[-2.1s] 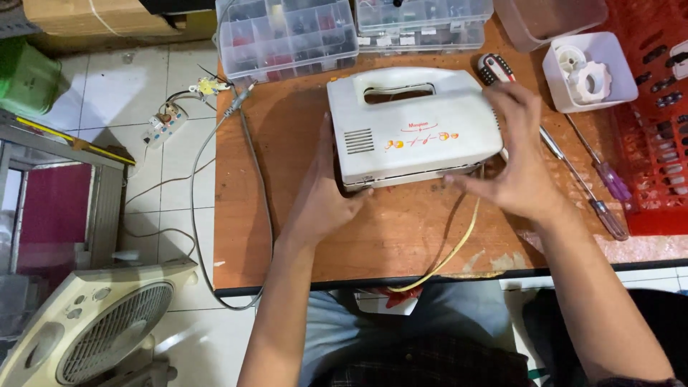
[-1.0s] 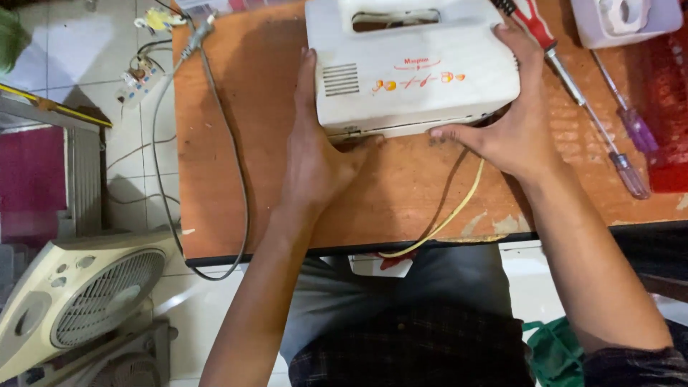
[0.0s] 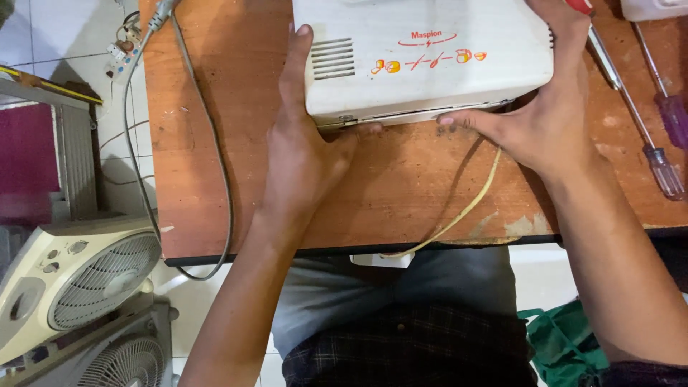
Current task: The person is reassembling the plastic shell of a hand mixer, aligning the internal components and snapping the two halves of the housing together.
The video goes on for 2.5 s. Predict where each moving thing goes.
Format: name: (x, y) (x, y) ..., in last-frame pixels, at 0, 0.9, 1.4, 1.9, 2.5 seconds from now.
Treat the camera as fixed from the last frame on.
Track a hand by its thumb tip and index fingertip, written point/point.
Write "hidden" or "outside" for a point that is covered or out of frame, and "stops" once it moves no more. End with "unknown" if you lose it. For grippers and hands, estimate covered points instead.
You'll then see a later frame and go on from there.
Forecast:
white plastic hand mixer: (424, 43) (425, 44) (409, 42) (409, 31) (415, 27)
left hand: (376, 129)/(299, 32) (374, 123)/(335, 50) (378, 125)/(332, 48) (378, 120)/(287, 20) (374, 116)/(296, 32)
right hand: (440, 125)/outside (443, 124)/(510, 15) (407, 121)/outside (407, 116)/outside (381, 123)/outside

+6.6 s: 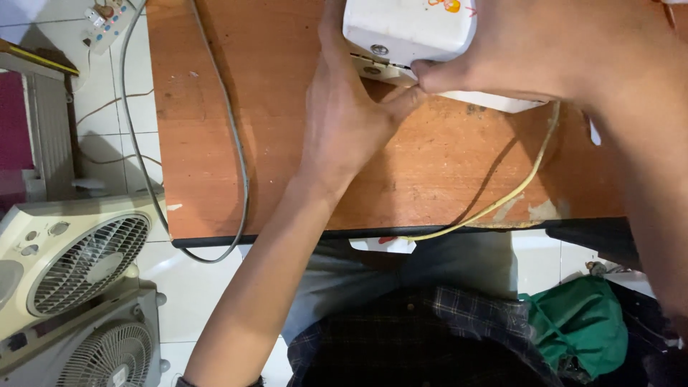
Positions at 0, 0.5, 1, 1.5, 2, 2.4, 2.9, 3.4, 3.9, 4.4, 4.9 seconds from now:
white plastic hand mixer: (451, 27) (452, 28) (465, 16) (465, 15) (474, 9) (477, 7) (479, 4) (479, 5) (483, 5) (502, 1) outside
left hand: (425, 86)/outside (422, 76)/(354, 10) (422, 79)/(346, 1) (415, 94)/(412, 96) (407, 88)/(443, 74) (426, 96)/(463, 82) (429, 74)/(418, 98) (428, 68)/(428, 80) (470, 79)/(426, 85) (450, 73)/outside (445, 89)/(385, 4)

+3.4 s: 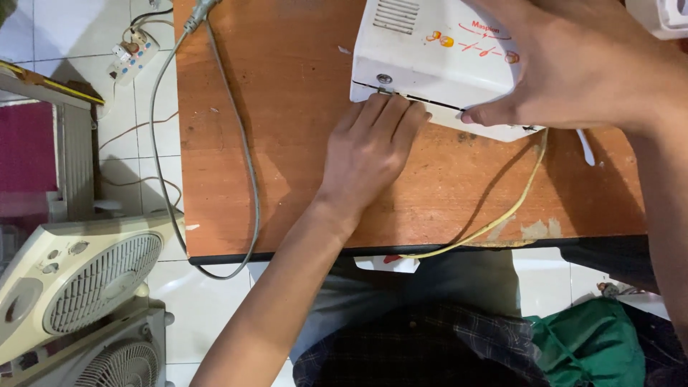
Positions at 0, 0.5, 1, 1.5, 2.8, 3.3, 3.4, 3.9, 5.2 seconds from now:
white plastic hand mixer: (457, 52) (459, 52) (476, 48) (474, 47) (473, 23) (469, 37) (469, 42) (477, 80) (460, 101)
left hand: (415, 104)/(415, 114) (451, 115)/(413, 119) (435, 108)/(381, 22) (433, 121)/(377, 50) (394, 7)/outside (395, 15)/outside (396, 22)/outside (391, 131)/(368, 14) (376, 170)/(352, 58)
right hand: (480, 124)/outside (492, 146)/outside (580, 60)/outside (532, 118)/(614, 15) (527, 37)/outside (515, 59)/outside (512, 65)/outside (484, 152)/(606, 29) (461, 126)/(497, 53)

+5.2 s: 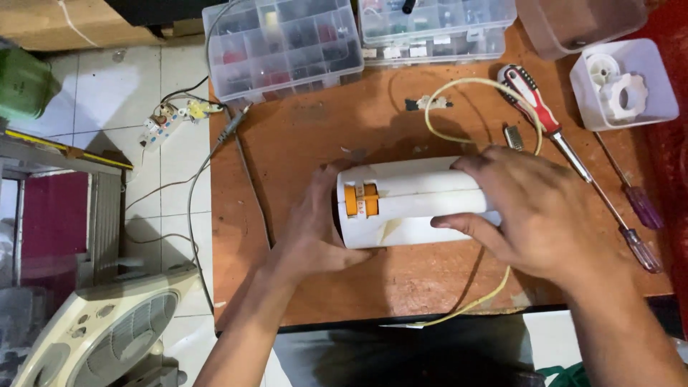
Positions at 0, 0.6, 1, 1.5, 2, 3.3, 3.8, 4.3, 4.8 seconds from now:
white plastic hand mixer: (441, 202) (443, 202) (443, 198) (437, 195) (426, 208) (433, 222) (426, 211) stops
left hand: (377, 253)/(353, 165) (379, 251)/(349, 167) (381, 251)/(349, 166) (389, 236)/(366, 176) (371, 278)/(368, 216) (374, 295)/(377, 239) (382, 269)/(365, 213) (360, 244)/(349, 197) (359, 242)/(348, 197)
right hand: (441, 228)/(465, 171) (353, 232)/(392, 178) (360, 234)/(387, 182) (360, 225)/(359, 179) (358, 265)/(365, 230) (412, 294)/(422, 242) (479, 249)/(484, 191) (483, 234)/(490, 172) (496, 220)/(494, 176)

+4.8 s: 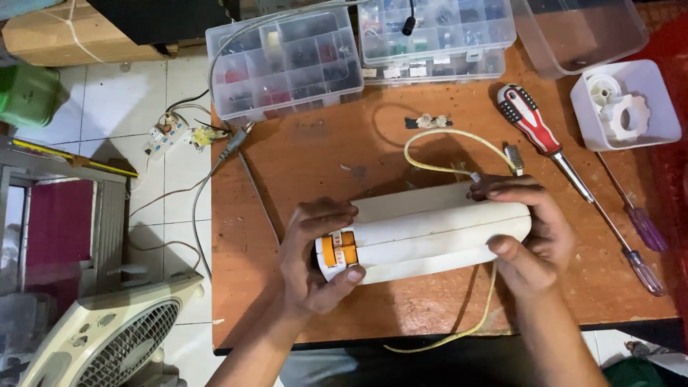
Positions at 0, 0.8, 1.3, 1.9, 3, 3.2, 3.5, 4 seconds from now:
white plastic hand mixer: (425, 232) (431, 227) (416, 218) (365, 242) (335, 265) (344, 290) (343, 300) (338, 295)
left hand: (358, 269)/(347, 221) (442, 197)/(432, 211) (441, 177)/(428, 188) (362, 194)/(340, 226) (337, 266)/(314, 298) (368, 316)/(337, 326) (355, 339)/(320, 351) (345, 337)/(309, 356)
right hand: (496, 244)/(495, 199) (557, 199)/(511, 193) (545, 203)/(502, 187) (382, 315)/(461, 204) (435, 386)/(420, 258) (414, 338)/(398, 306) (558, 199)/(562, 202) (637, 88)/(640, 66)

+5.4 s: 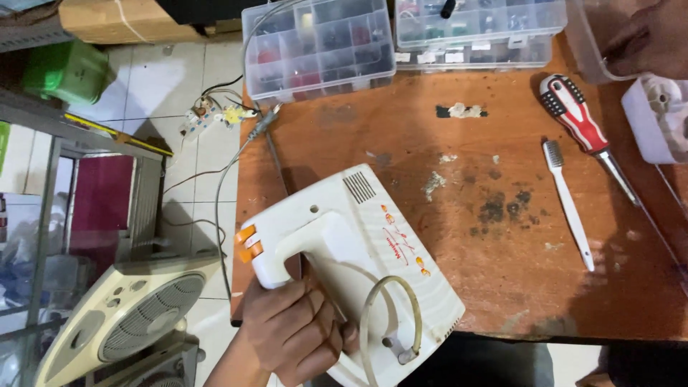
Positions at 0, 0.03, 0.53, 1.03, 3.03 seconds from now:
white plastic hand mixer: (353, 274) (352, 273) (350, 276) (350, 272) (338, 283)
screwdriver with red, white and black handle: (595, 143) (595, 143) (595, 143) (595, 143) (558, 107)
small metal screw: hidden hidden hidden (491, 165) (476, 176)
left hand: (364, 285)/(340, 294) (359, 295)/(334, 305) (348, 317)/(319, 333) (349, 322)/(315, 331) (258, 297)/(276, 325)
right hand: (591, 70)/(591, 65) (594, 67)/(596, 64) (607, 60)/(597, 46) (505, 175)/(489, 162) (556, 155)/(552, 160)

